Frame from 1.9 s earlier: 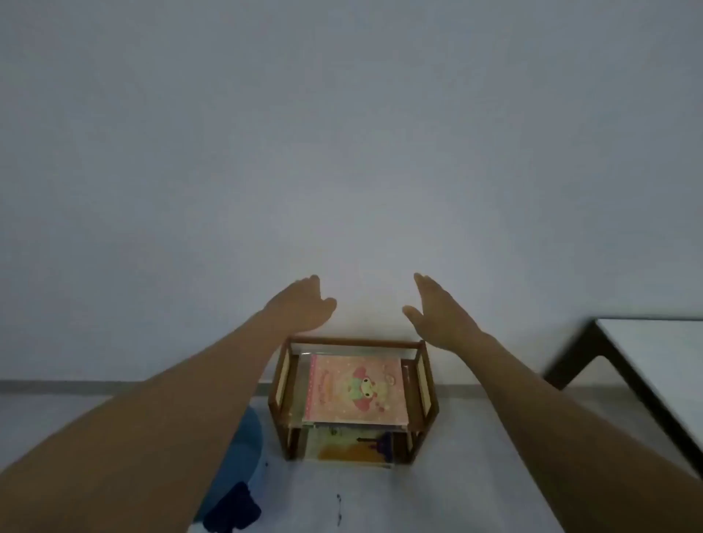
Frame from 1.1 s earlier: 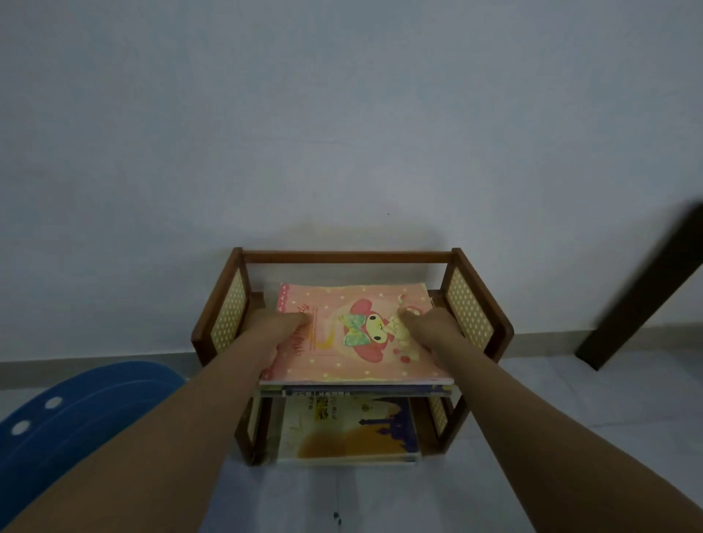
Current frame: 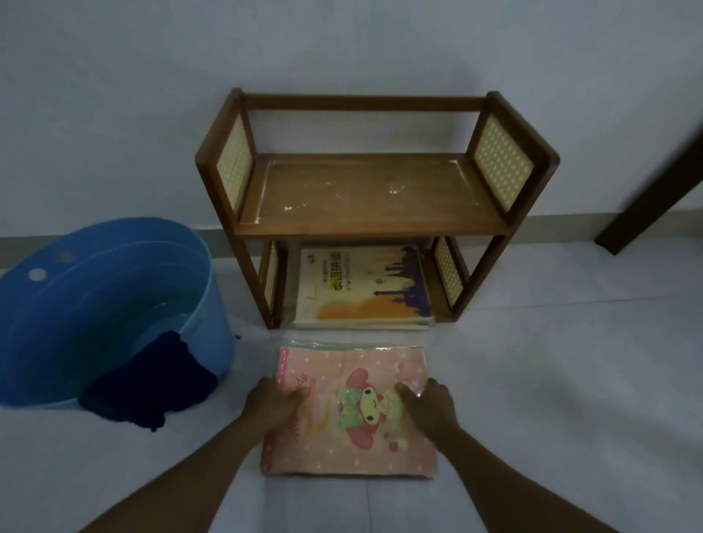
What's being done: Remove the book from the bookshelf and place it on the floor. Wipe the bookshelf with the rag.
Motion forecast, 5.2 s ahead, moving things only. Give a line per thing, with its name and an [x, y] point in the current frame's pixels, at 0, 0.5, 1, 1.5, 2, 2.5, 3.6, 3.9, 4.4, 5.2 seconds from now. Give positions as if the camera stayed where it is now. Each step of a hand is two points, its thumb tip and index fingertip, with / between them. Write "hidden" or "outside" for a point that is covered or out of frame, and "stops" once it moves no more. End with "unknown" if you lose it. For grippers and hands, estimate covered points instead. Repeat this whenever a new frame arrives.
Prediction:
pink My Melody booklet: [349, 410] [348, 430] stops
yellow Thai textbook in plastic sleeve: [360, 286] [359, 286] [362, 296] [371, 375] [357, 382] stops
dark blue rag: [152, 382] [152, 382] [152, 382] [152, 382] [152, 382] [150, 383] [350, 193] [375, 173] [262, 209] [331, 215]
left hand: [309, 385]/[299, 403] [326, 290]/[307, 284] [314, 270]/[308, 283] [318, 333]/[298, 348] [331, 322]/[311, 293] [123, 385]/[111, 377] [244, 136]/[224, 97] [246, 130]/[232, 92] [246, 127]/[231, 76] [251, 126]/[236, 79]
right hand: [398, 383]/[409, 395] [411, 292]/[422, 284] [411, 274]/[419, 291] [435, 359]/[449, 373] [400, 348]/[430, 303] [193, 319]/[183, 290] [304, 202]/[315, 168] [373, 176]/[373, 161] [254, 222]/[252, 186] [343, 217]/[318, 196]

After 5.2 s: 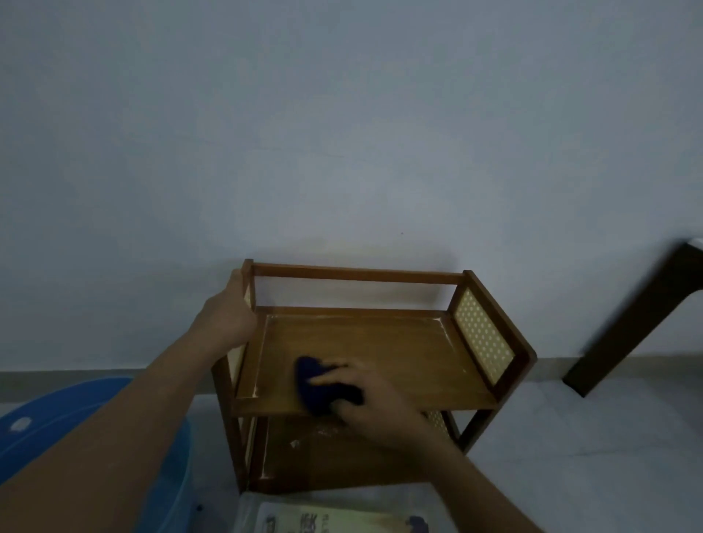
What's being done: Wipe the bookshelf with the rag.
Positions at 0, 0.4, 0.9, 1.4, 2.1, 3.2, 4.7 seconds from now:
dark blue rag: [323, 387] [307, 325] [309, 253] [420, 274] [371, 465] [345, 411] [397, 496]
left hand: [256, 305]/[247, 261] [259, 304]/[246, 260] [254, 305]/[248, 261] [257, 304]/[254, 270] [244, 415]/[239, 400] [244, 439]/[249, 413] outside/[270, 505]
right hand: [337, 399]/[314, 376] [308, 341]/[308, 311] [323, 285]/[308, 259] [438, 296]/[423, 262] [394, 492]/[380, 454] [341, 423]/[347, 397] [413, 524]/[398, 484]

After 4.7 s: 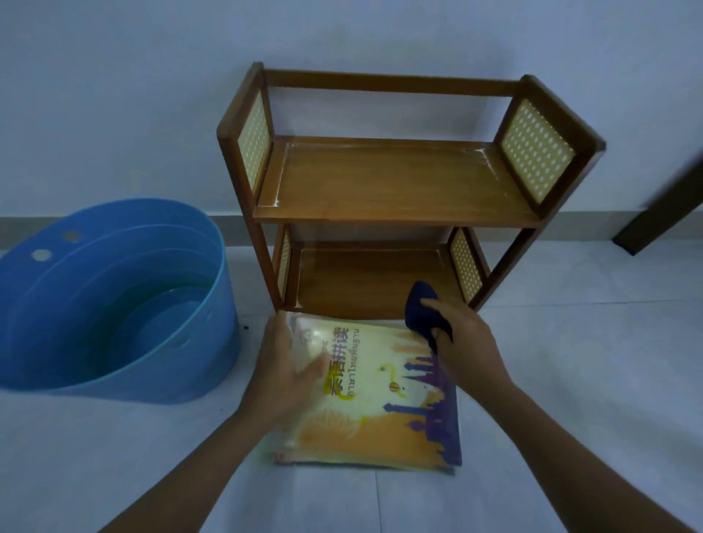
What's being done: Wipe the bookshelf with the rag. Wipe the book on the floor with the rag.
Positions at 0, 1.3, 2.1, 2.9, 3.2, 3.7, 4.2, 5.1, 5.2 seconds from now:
yellow Thai textbook in plastic sleeve: [371, 392] [371, 392] [371, 392] [369, 377] [421, 322] [372, 405] [365, 409] stops
dark blue rag: [425, 312] [297, 374] [299, 429] [471, 391] [470, 396] [487, 353] [404, 347] [472, 400] [493, 422]
left hand: [335, 351]/[305, 311] [330, 457]/[273, 355] [323, 471]/[272, 362] [348, 439]/[372, 410] [398, 295]/[409, 288] [334, 385]/[325, 348] [321, 465]/[321, 351] [325, 460]/[315, 355] [326, 464]/[316, 356]
right hand: [440, 331]/[427, 301] [311, 387]/[287, 348] [312, 463]/[285, 418] [471, 422]/[480, 381] [463, 425]/[479, 381] [490, 375]/[490, 347] [410, 374]/[409, 335] [454, 452]/[470, 375] [429, 505]/[414, 416]

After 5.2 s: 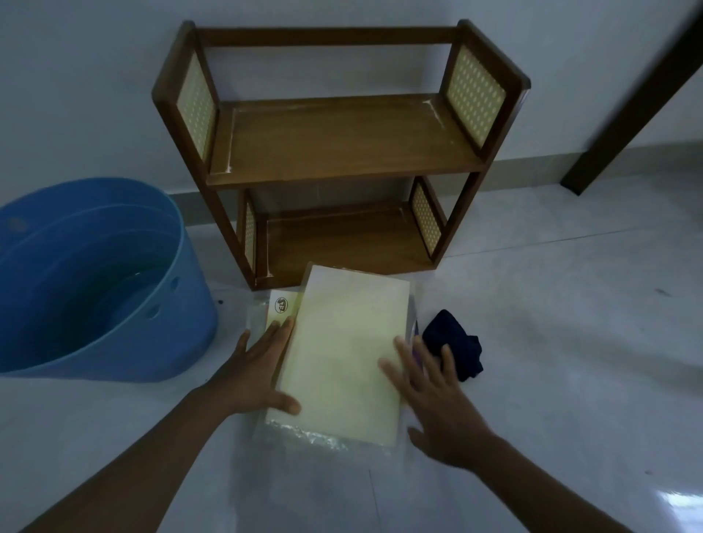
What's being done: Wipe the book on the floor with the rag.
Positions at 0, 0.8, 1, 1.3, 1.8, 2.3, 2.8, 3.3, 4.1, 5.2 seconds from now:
yellow Thai textbook in plastic sleeve: [343, 356] [364, 271] [339, 274] [504, 272] [542, 335] stops
yellow Thai textbook: [281, 307] [281, 307] [281, 307] [281, 307] [281, 307] [281, 307] [281, 307] [281, 307] [381, 286] [350, 352]
dark blue rag: [453, 344] [453, 344] [453, 344] [453, 344] [453, 344] [442, 332] [307, 375] [359, 302] [436, 340] [442, 337]
left hand: [309, 405]/[290, 314] [326, 304]/[315, 282] [325, 301]/[310, 292] [466, 303]/[458, 287] [505, 327]/[510, 327] [358, 365]/[323, 282] [309, 399]/[279, 304] [306, 398]/[282, 309] [351, 301]/[356, 290] [312, 361]/[293, 310]
right hand: [406, 427]/[385, 353] [425, 298]/[424, 267] [397, 309]/[396, 296] [564, 306]/[584, 290] [587, 330]/[585, 307] [443, 353]/[437, 322] [319, 395]/[298, 371] [368, 319]/[355, 296] [432, 347]/[431, 311] [456, 329]/[453, 312]

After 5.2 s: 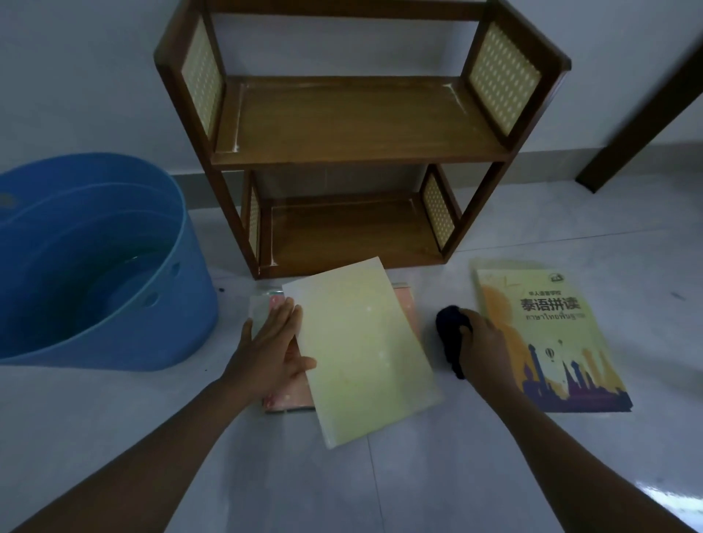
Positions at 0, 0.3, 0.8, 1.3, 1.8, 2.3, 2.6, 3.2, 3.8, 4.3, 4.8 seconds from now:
yellow Thai textbook: [358, 349] [358, 349] [358, 349] [358, 349] [358, 349] [393, 278] [373, 279] [521, 313] [560, 338] stops
dark blue rag: [451, 335] [332, 410] [323, 335] [364, 303] [454, 345] [459, 378] [459, 378] [459, 378] [459, 378] [435, 310] [339, 288]
left hand: [317, 357]/[297, 302] [315, 358]/[300, 303] [314, 361]/[296, 299] [315, 361]/[296, 301] [323, 393]/[326, 312] [349, 285]/[361, 264] [330, 272]/[334, 270] [485, 299]/[456, 273] [499, 300]/[488, 269] [319, 409]/[290, 314] [313, 416]/[283, 312]
right hand: [467, 328]/[463, 310] [326, 444]/[315, 414] [336, 351]/[316, 329] [374, 326]/[362, 297] [453, 366]/[454, 338] [430, 319]/[432, 289] [413, 308]/[410, 297] [577, 298]/[578, 280] [555, 343]/[563, 306] [437, 327]/[435, 294] [335, 312]/[328, 288]

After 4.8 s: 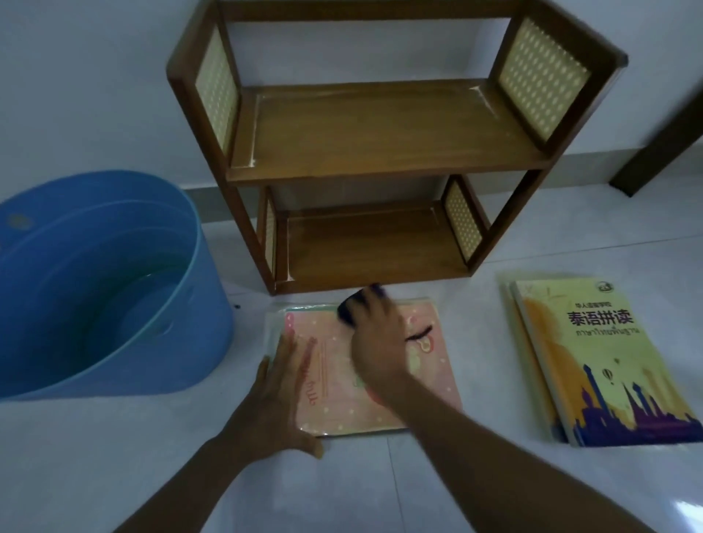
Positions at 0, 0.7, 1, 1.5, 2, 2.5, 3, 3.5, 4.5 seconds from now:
pink My Melody booklet: [357, 374] [357, 374] [357, 374] [364, 333] [381, 370] [381, 395] [381, 395] [381, 395] [547, 324]
dark blue rag: [360, 306] [408, 320] [448, 353] [509, 383] [509, 383] [445, 353] [338, 363] [489, 369] hidden
left hand: [335, 447]/[301, 333] [340, 427]/[293, 328] [344, 426]/[303, 331] [377, 363]/[377, 361] [346, 384]/[326, 391] [343, 426]/[327, 335] [338, 427]/[324, 331] [346, 446]/[372, 395] [502, 296]/[478, 299]
right hand: [356, 330]/[348, 305] [404, 348]/[393, 317] [451, 376]/[440, 346] [515, 370]/[517, 334] [421, 343]/[419, 336] [446, 364]/[444, 331] [345, 400]/[335, 351] [485, 396]/[484, 348] [624, 314]/[613, 302]

